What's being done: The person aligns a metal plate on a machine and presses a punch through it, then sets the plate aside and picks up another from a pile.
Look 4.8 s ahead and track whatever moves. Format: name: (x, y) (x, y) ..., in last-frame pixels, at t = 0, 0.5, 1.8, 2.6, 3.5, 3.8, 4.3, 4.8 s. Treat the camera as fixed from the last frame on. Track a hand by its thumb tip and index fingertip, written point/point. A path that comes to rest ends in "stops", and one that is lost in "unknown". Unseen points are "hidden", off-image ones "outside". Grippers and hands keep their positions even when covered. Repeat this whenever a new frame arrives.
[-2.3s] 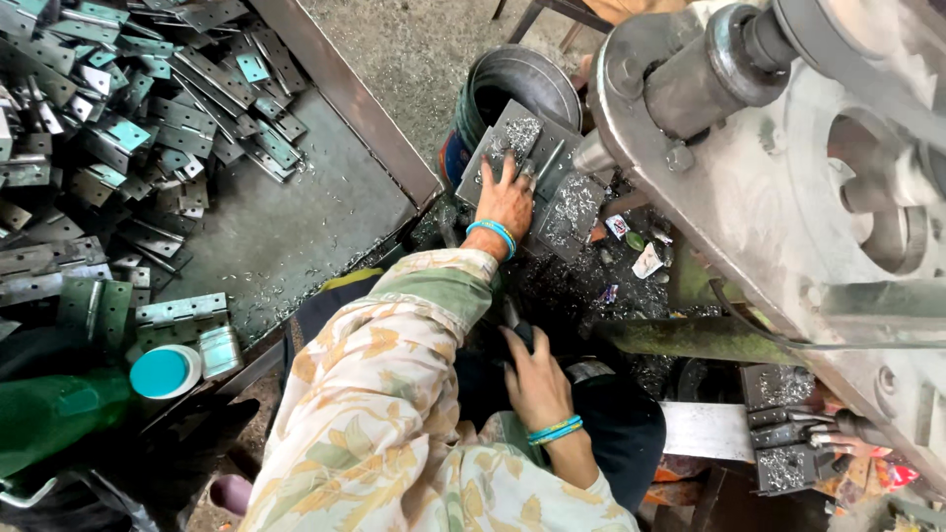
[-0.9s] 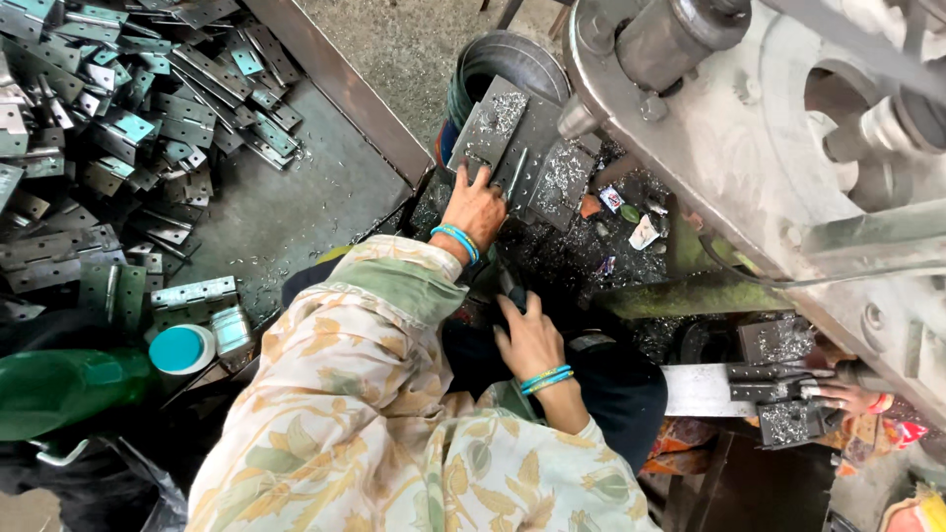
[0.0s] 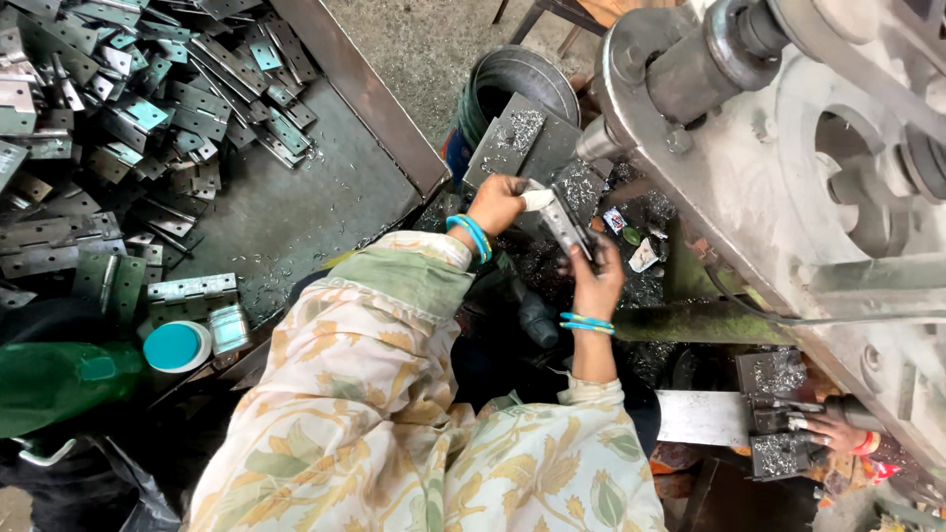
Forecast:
steel hinge plate with holes: (563, 226) (530, 195) (542, 178) (546, 163) (557, 156) (548, 150) stops
bent metal lever with black grip: (519, 290) (519, 290) (500, 305) (514, 299) (502, 315) (510, 295) (488, 315) (493, 315)
left hand: (536, 195)/(535, 187) (513, 226)/(518, 201) (530, 212)/(526, 204) (535, 190)/(532, 182) (539, 192)/(536, 185) (538, 186)/(532, 177) (530, 184)/(524, 179) (529, 188)/(522, 184)
right hand: (574, 244)/(588, 225) (535, 265)/(541, 235) (498, 369)/(499, 326) (515, 355)/(514, 319) (496, 372)/(490, 336) (511, 344)/(509, 306) (486, 368)/(476, 332) (486, 371)/(480, 332)

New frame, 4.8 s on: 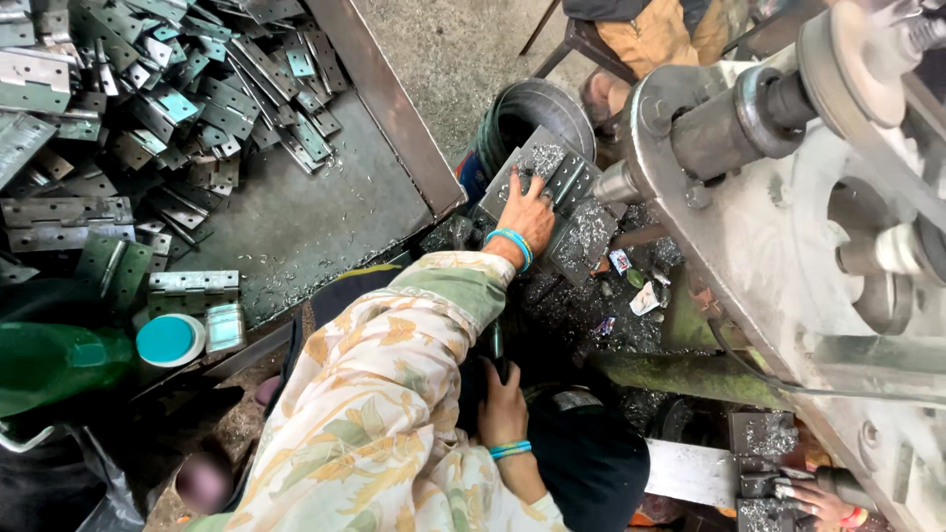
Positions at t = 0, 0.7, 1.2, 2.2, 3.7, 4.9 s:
steel hinge plate with holes: (566, 185) (564, 185) (566, 183) (562, 190) (385, 163) (314, 78)
bent metal lever with black grip: (497, 340) (514, 324) (507, 332) (497, 344) (519, 301) (520, 314)
left hand: (546, 220)/(539, 215) (547, 217)/(543, 213) (549, 216)/(545, 211) (551, 211)/(549, 200) (369, 173)/(356, 144) (536, 232)/(530, 226)
right hand: (485, 396)/(483, 355) (511, 378)/(509, 341) (501, 388)/(499, 350) (486, 394)/(486, 356) (520, 355)/(521, 325) (515, 358)/(524, 316)

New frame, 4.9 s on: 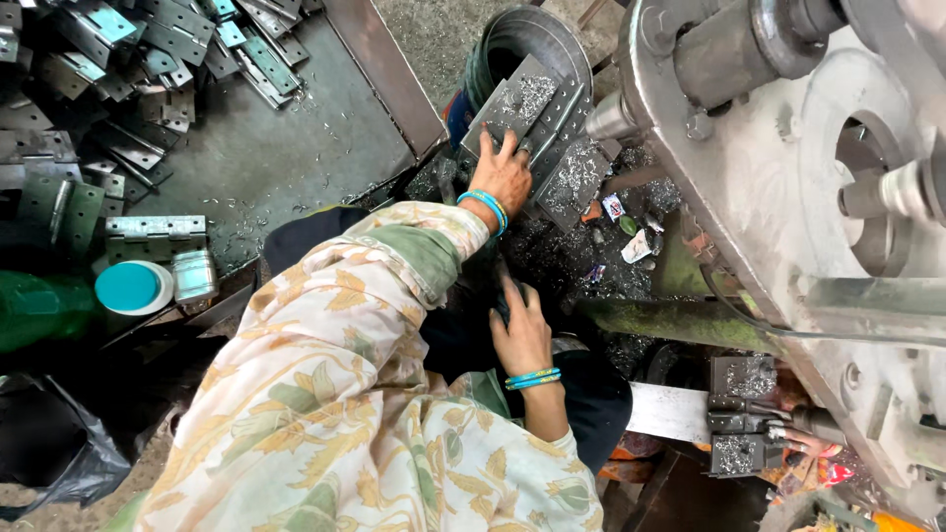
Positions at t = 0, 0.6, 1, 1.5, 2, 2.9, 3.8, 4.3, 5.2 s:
steel hinge plate with holes: (553, 132) (554, 132) (552, 132) (549, 135) (555, 132) (557, 126) (566, 128) (529, 172) (554, 204)
bent metal lever with black grip: (501, 270) (496, 273) (478, 288) (473, 292) (473, 293) (493, 280) (474, 292) (495, 270) (498, 279)
left hand: (521, 182)/(516, 176) (522, 192)/(513, 184) (520, 191)/(512, 180) (522, 189)/(511, 181) (526, 189)/(513, 179) (530, 168)/(527, 162) (541, 159)/(541, 142) (501, 211)/(497, 204) (540, 176)/(545, 167)
right hand: (495, 315)/(506, 273) (489, 329)/(494, 296) (473, 341)/(468, 305) (465, 351)/(459, 312) (468, 350)/(459, 310) (484, 340)/(485, 305) (462, 354)/(455, 319) (486, 325)/(491, 297) (574, 228)/(591, 211)

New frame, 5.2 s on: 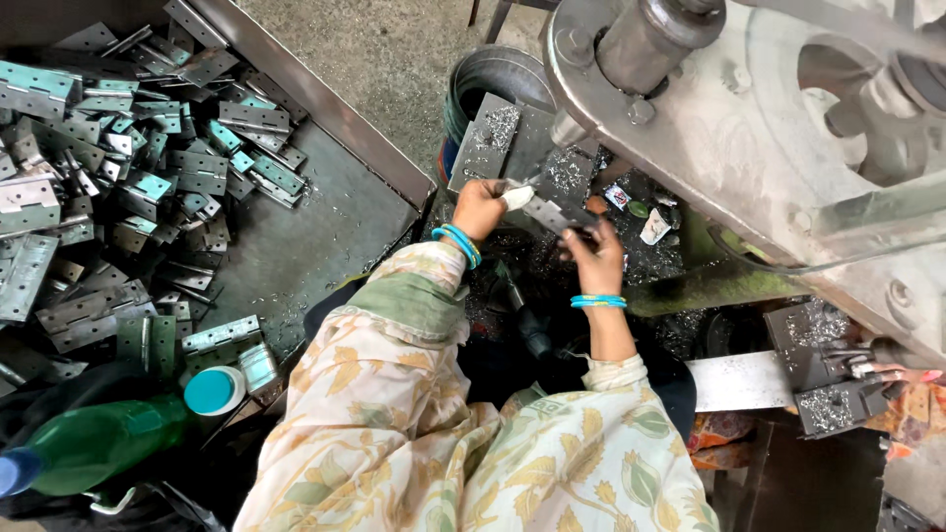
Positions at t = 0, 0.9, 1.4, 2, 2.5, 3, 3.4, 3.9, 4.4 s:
steel hinge plate with holes: (545, 214) (524, 180) (521, 176) (528, 164) (528, 155) (533, 140) (545, 141) (356, 206) hidden
bent metal lever with black grip: (514, 297) (518, 294) (516, 295) (509, 309) (516, 297) (518, 284) (506, 320) (502, 288) (501, 284)
left hand: (526, 194)/(528, 184) (521, 206)/(515, 200) (521, 202)/(512, 196) (522, 191)/(517, 183) (519, 187)/(515, 184) (521, 188)/(516, 183) (529, 175)/(526, 158) (361, 211)/(349, 203) (229, 194)/(218, 185)
right hand: (570, 231)/(582, 210) (524, 344)/(533, 299) (524, 353)/(528, 313) (517, 373)/(503, 330) (532, 358)/(517, 320) (534, 343)/(521, 305) (508, 380)/(494, 340) (518, 340)/(521, 300) (519, 336)/(523, 298)

